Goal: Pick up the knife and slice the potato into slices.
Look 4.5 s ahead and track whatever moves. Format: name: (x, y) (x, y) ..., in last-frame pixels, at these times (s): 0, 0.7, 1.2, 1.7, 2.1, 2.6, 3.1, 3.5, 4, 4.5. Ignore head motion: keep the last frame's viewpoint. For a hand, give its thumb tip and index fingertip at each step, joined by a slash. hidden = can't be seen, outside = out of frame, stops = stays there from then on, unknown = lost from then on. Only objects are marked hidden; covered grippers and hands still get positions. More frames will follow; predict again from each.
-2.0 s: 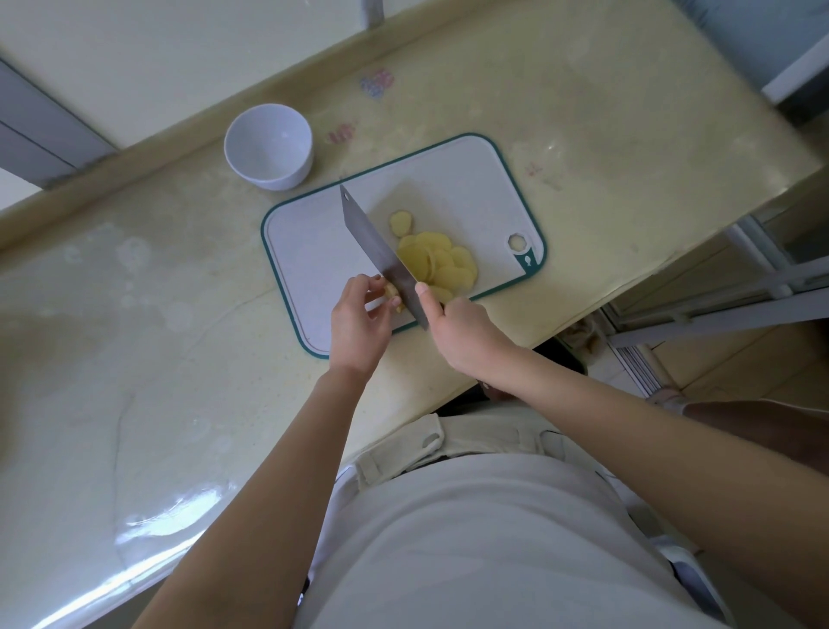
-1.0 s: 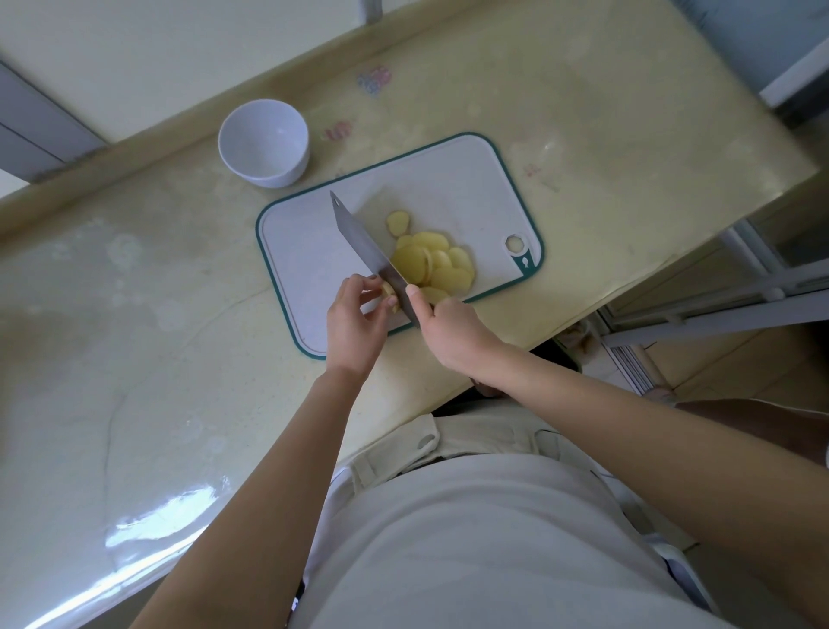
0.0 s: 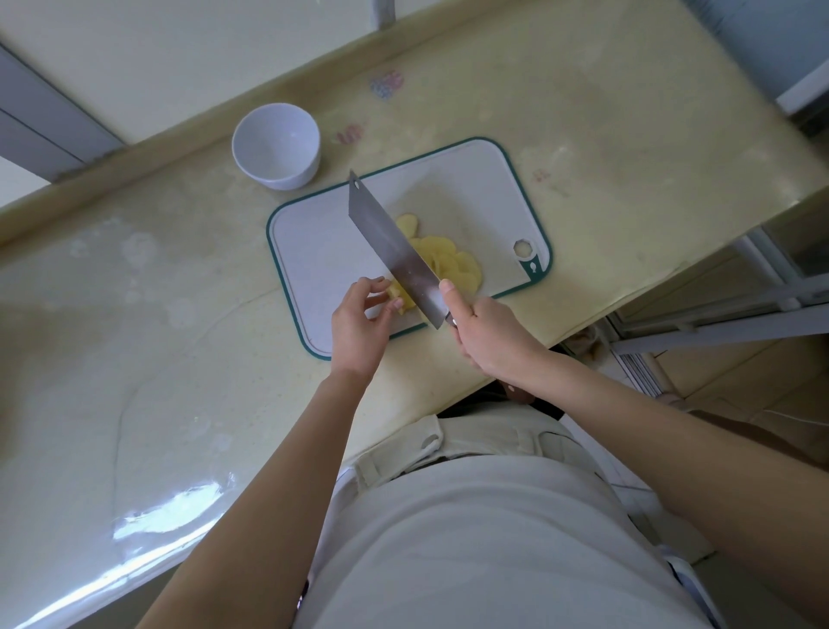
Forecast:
steel kitchen knife: (403, 259) (409, 274) (408, 272) (397, 259) (411, 277) (396, 267) (413, 285) (400, 276) (385, 264) (385, 258)
right hand: (439, 280)/(462, 339) (448, 293)/(464, 356) (442, 289)/(463, 353) (429, 270)/(451, 333) (442, 295)/(463, 349) (427, 282)/(446, 330) (445, 301)/(462, 344) (427, 291)/(448, 340) (417, 288)/(422, 334) (416, 276)/(435, 329)

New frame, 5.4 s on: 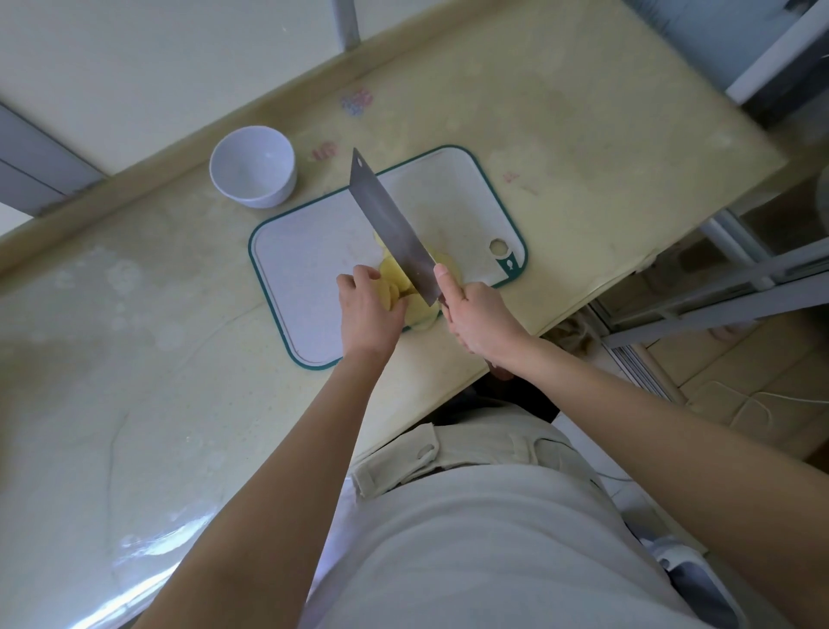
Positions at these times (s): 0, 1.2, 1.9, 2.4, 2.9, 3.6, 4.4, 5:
steel kitchen knife: (402, 239) (366, 288) (358, 276) (358, 284) (355, 282) stops
potato chunk: (382, 293) (364, 317) stops
left hand: (405, 298)/(377, 276) (371, 329)/(356, 299) (368, 319)/(354, 295) (357, 316)/(351, 296) (358, 318)/(351, 300) (359, 318)/(352, 302) (358, 317)/(353, 304) (355, 320)/(353, 310)
right hand: (434, 264)/(454, 318) (401, 308)/(425, 358) (392, 295)/(429, 344) (392, 303)/(436, 343) (394, 317)/(422, 333) (386, 314)/(417, 350) (393, 312)/(431, 351) (386, 304)/(413, 337)

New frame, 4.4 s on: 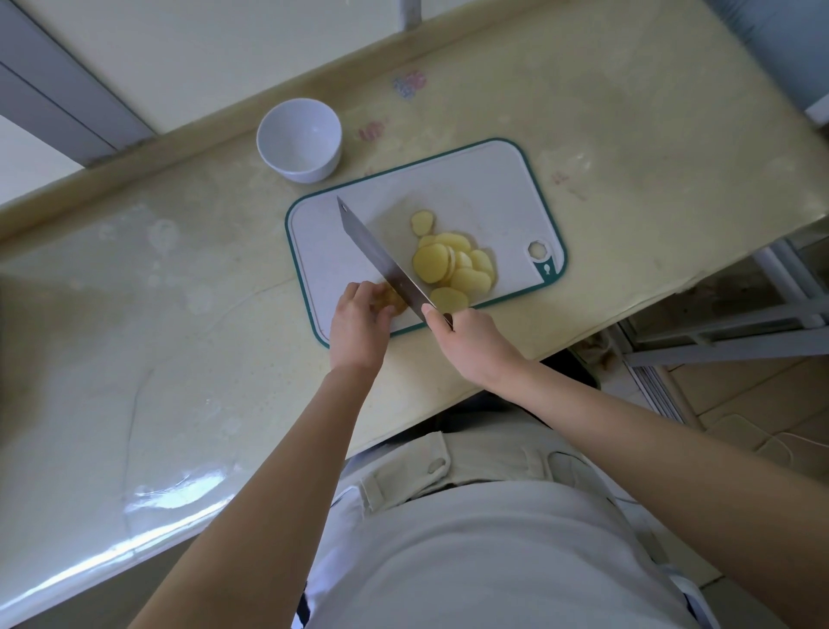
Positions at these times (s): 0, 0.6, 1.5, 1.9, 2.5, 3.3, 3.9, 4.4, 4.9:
right hand: (424, 303)/(458, 348) (417, 294)/(441, 332) (423, 293)/(453, 335) (425, 293)/(462, 336) (421, 303)/(449, 339) (413, 298)/(432, 327) (422, 290)/(461, 328) (423, 303)/(462, 342) (417, 309)/(435, 336)

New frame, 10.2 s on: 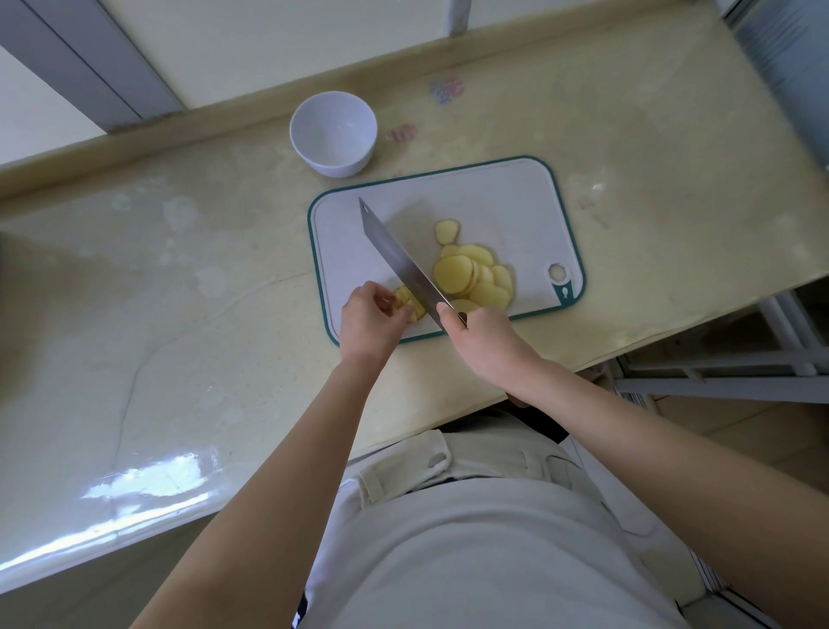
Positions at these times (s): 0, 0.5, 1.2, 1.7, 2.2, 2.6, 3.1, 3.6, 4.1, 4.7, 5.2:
steel kitchen knife: (407, 268) (412, 274) (419, 280) (412, 286) (401, 286) (399, 285) (390, 282) (393, 282) (396, 279) (393, 273) (395, 280)
left hand: (408, 304)/(394, 300) (416, 304)/(391, 291) (401, 300)/(387, 290) (399, 309)/(387, 302) (395, 311)/(394, 308) (395, 312)/(395, 312) (397, 311)/(394, 315) (388, 297)/(390, 292) (394, 299)/(392, 297) (391, 301)/(388, 301) (385, 306)/(389, 307)
right hand: (441, 302)/(472, 346) (446, 310)/(479, 354) (452, 315)/(485, 363) (446, 321)/(481, 367) (439, 320)/(475, 362) (435, 311)/(458, 350) (427, 319)/(456, 358) (430, 319)/(459, 360) (432, 314)/(463, 354) (431, 304)/(461, 347) (431, 313)/(457, 352)

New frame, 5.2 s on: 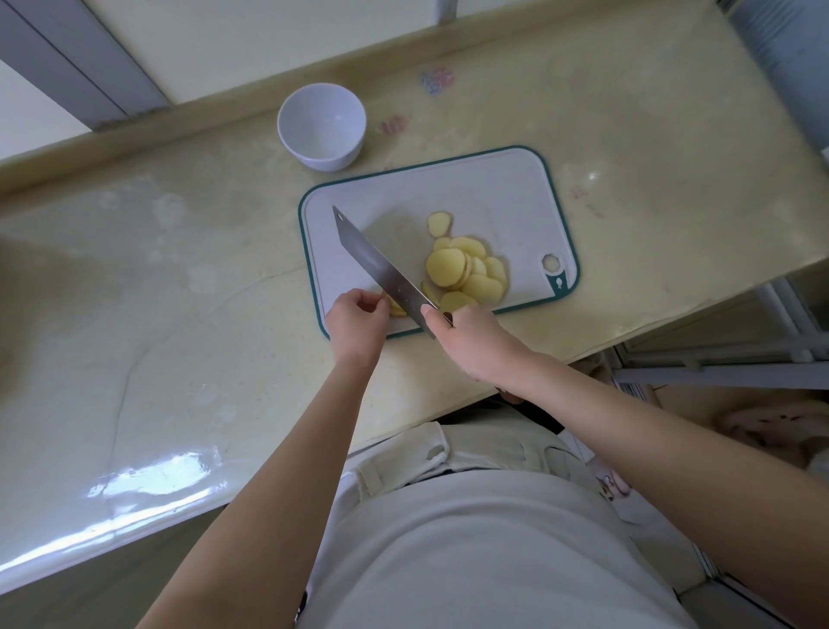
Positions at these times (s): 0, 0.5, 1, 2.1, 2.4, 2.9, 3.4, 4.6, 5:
right hand: (424, 306)/(450, 345) (419, 308)/(443, 348) (419, 313)/(445, 351) (425, 309)/(460, 351) (426, 311)/(450, 348) (418, 307)/(442, 346) (415, 315)/(428, 335) (419, 313)/(450, 351) (419, 314)/(434, 339)

